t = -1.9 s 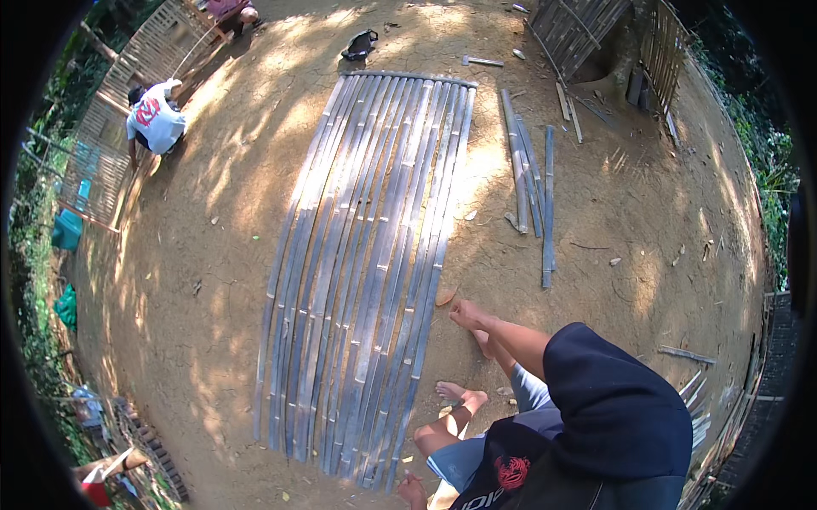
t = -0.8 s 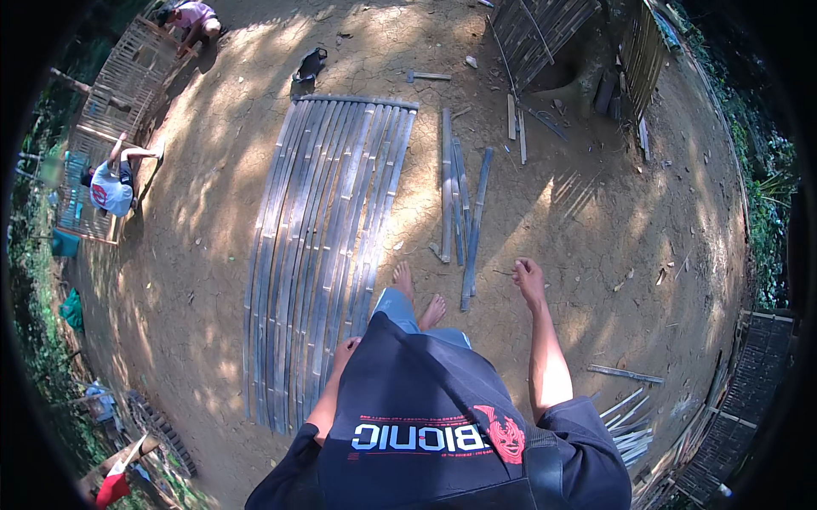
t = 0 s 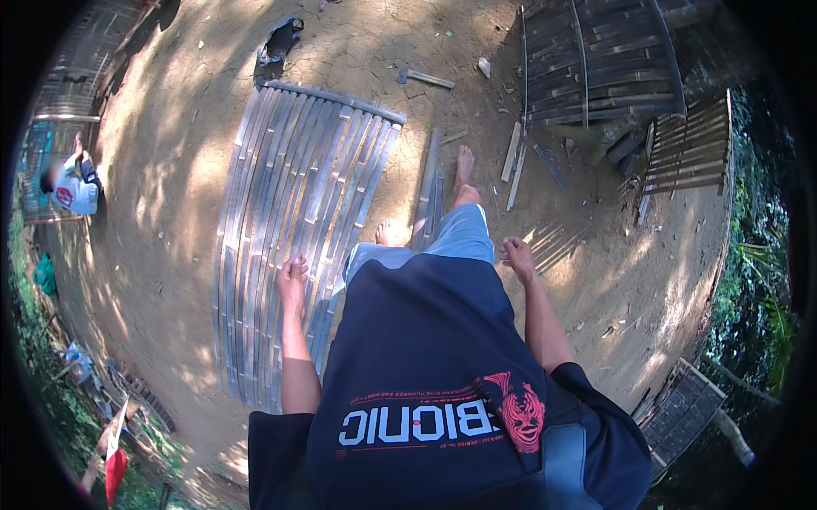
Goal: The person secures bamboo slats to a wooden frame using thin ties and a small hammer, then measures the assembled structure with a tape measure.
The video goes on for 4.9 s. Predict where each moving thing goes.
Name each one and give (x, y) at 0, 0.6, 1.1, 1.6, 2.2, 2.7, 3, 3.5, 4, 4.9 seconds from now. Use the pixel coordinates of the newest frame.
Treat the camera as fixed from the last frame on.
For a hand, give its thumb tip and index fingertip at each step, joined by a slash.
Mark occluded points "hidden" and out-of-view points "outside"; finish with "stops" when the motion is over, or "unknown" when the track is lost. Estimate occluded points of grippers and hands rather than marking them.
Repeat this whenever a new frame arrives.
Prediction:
left hand: (298, 259)/(302, 256) (427, 263)/(427, 267) (380, 156)/(378, 159) (388, 140)/(379, 136) (391, 139)/(383, 135) (389, 138)/(381, 134) (395, 134)/(390, 130) (399, 120)/(399, 131) stops
right hand: (504, 241)/(502, 242) (542, 80)/(544, 86) (449, 89)/(450, 90) (402, 113)/(393, 111) (403, 114)/(394, 110) (410, 90)/(405, 83) (440, 87)/(439, 76) (439, 86)/(438, 76) (439, 87)/(440, 77) (397, 95)/(395, 92)

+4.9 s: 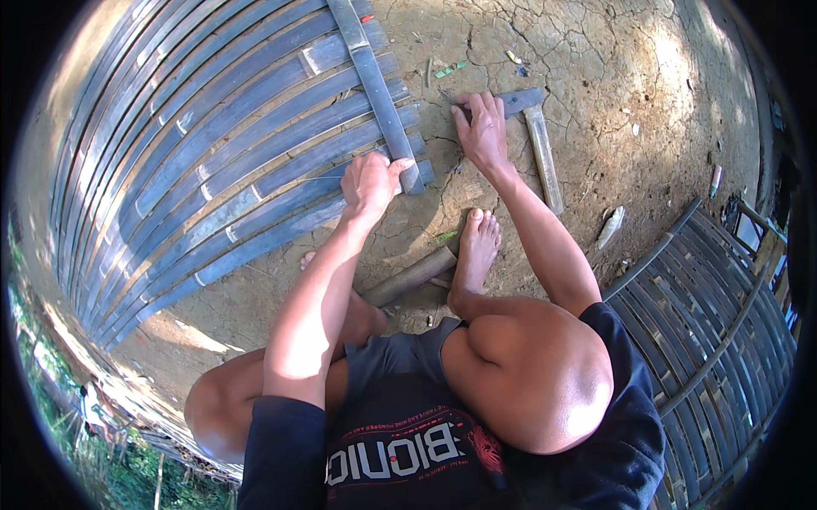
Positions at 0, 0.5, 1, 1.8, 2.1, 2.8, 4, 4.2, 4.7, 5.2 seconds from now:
small hatchet with wooden handle: (540, 144) (540, 144) (540, 144) (540, 144) (540, 144) (534, 135) (443, 207) (449, 212) (468, 205) (482, 203)
thin wire tie: (327, 178) (329, 179) (340, 177) hidden hidden hidden hidden (326, 182) (342, 176) (350, 177)
left hand: (412, 162)/(388, 182) (411, 161)/(405, 163) (410, 189)/(407, 186) (290, 81)/(283, 74) (304, 87)/(297, 77) (435, 102)/(428, 96) (396, 133)/(396, 125) (395, 178)/(396, 171) (403, 179)/(403, 173) (402, 188)/(402, 179)
right hand: (458, 108)/(463, 100) (447, 140)/(451, 140) (435, 199)/(440, 188) (410, 185)/(422, 193) (409, 186)/(419, 194) (525, 153)/(544, 133) (452, 222)/(451, 209) (450, 227)/(452, 226) (464, 217)/(470, 235) (474, 215)/(480, 233)

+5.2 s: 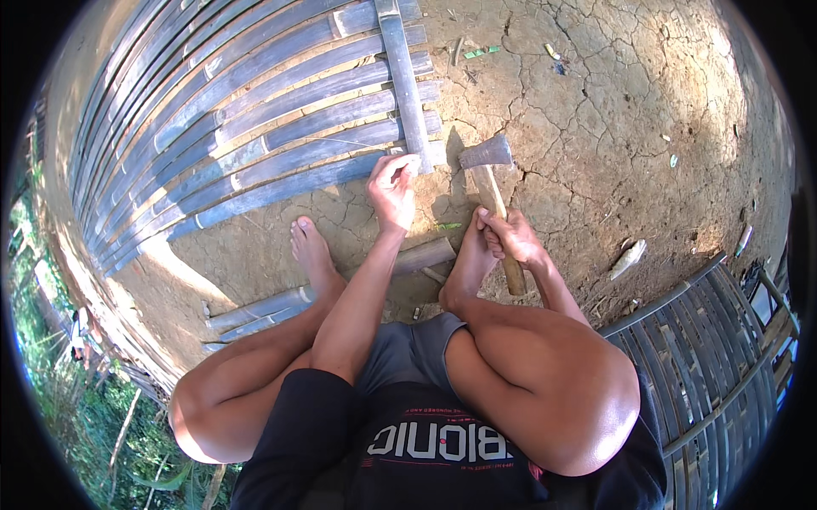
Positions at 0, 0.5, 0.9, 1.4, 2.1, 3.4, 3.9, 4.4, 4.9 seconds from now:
small hatchet with wooden handle: (493, 198) (492, 196) (473, 201) (457, 192) (456, 153) (470, 175) (475, 174) (465, 169) (462, 168)
left hand: (412, 166)/(413, 157) (412, 165)/(413, 159) (415, 167)/(415, 162) (418, 169)/(415, 166) (431, 165)/(424, 179) stops
right hand: (482, 210)/(486, 230) (482, 211)/(485, 230) (470, 216)/(482, 211) (460, 209)/(472, 204) (462, 166)/(476, 159) (477, 194)/(485, 178) (479, 192)/(490, 180) (473, 188)/(486, 178) (473, 181)/(485, 171)

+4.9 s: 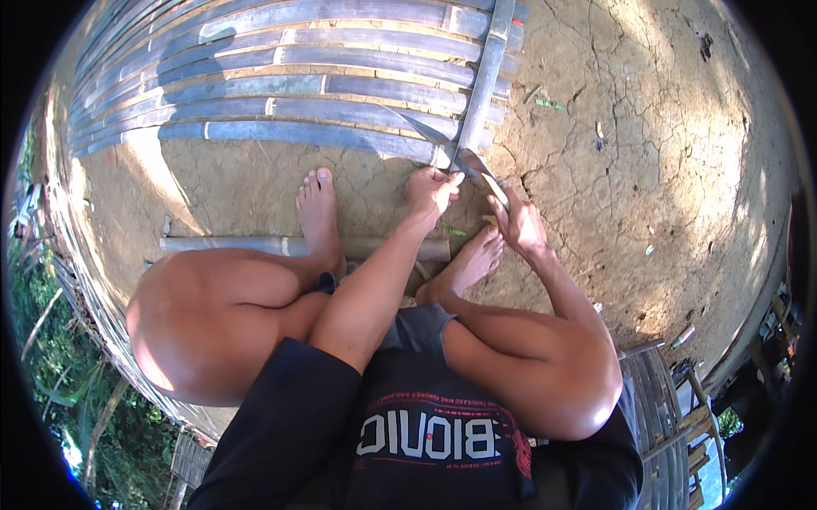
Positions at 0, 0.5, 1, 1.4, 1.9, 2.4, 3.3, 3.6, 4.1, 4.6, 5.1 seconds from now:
small hatchet with wooden handle: (493, 186) (492, 185) (492, 187) (578, 199) (600, 213) (600, 213) (598, 212) (589, 216) (481, 197) stops
thin wire tie: (411, 125) (412, 123) (412, 123) hidden hidden hidden (393, 113) (384, 107) (390, 110) (395, 112) (404, 116)
left hand: (462, 174)/(452, 183) (461, 172)/(452, 181) (461, 171)/(451, 179) (455, 173)/(447, 181) (444, 174)/(439, 185) (474, 183)/(475, 180) (460, 127)/(461, 117) (449, 131)/(451, 126) (446, 134)/(451, 129) (463, 129)/(465, 125) (462, 131)/(466, 128)
right hand: (493, 201)/(504, 197) (492, 198)/(504, 192) (492, 201)/(503, 196) (566, 205)/(575, 211) (543, 132)/(551, 120) (542, 161)/(537, 167) (576, 219)/(600, 221) (569, 221)/(568, 222) (467, 221)/(470, 222) (465, 224)/(476, 219) (464, 224)/(475, 217)

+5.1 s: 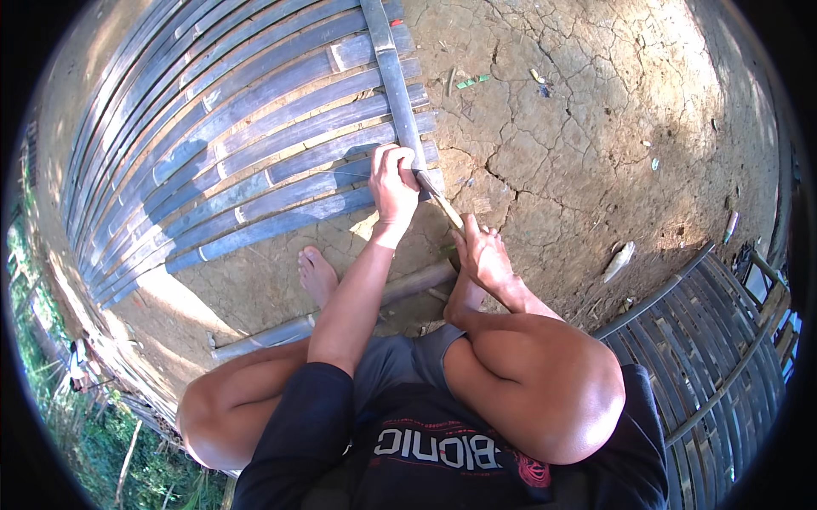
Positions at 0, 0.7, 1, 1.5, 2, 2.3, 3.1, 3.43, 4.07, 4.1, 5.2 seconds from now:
small hatchet with wooden handle: (451, 213) (453, 211) (461, 208) (460, 190) (461, 194) (465, 179) (471, 194) (472, 189) (484, 177) (491, 173) (524, 134)
left hand: (406, 156)/(408, 152) (411, 158)/(412, 155) (411, 160)/(410, 155) (415, 158)/(413, 156) (411, 161)/(407, 159) (406, 161)/(404, 158) (420, 177)/(407, 190) (421, 175)/(408, 191) (418, 182)/(412, 191) (417, 182)/(411, 191) (422, 180)/(385, 157)
right hand: (456, 237)/(465, 225) (458, 236)/(468, 226) (463, 231)/(471, 221) (466, 209)/(473, 192) (461, 210)/(469, 196) (466, 201)/(473, 188) (471, 211)/(478, 194) (465, 203)/(474, 186) (488, 196)/(495, 180) (493, 192)/(502, 177) (441, 160)/(434, 135)

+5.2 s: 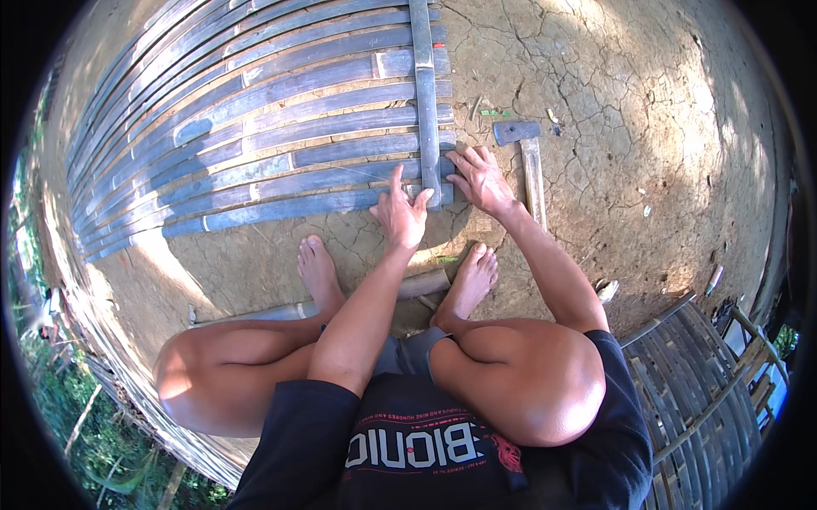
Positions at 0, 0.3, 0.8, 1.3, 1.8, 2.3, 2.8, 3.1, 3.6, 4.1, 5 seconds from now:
small hatchet with wooden handle: (531, 166) (531, 166) (538, 165) (475, 202) (490, 207) (465, 194) (487, 208) (482, 198) (458, 183) (483, 203) (489, 200)
right hand: (452, 178)/(450, 154) (455, 175)/(456, 150) (534, 194)/(550, 177) (479, 220)/(486, 207) (483, 222)/(490, 211) (471, 210)/(481, 202) (478, 221)/(482, 208) (476, 216)/(484, 207) (461, 201)/(473, 195) (472, 217)/(479, 206) (474, 214)/(483, 207)

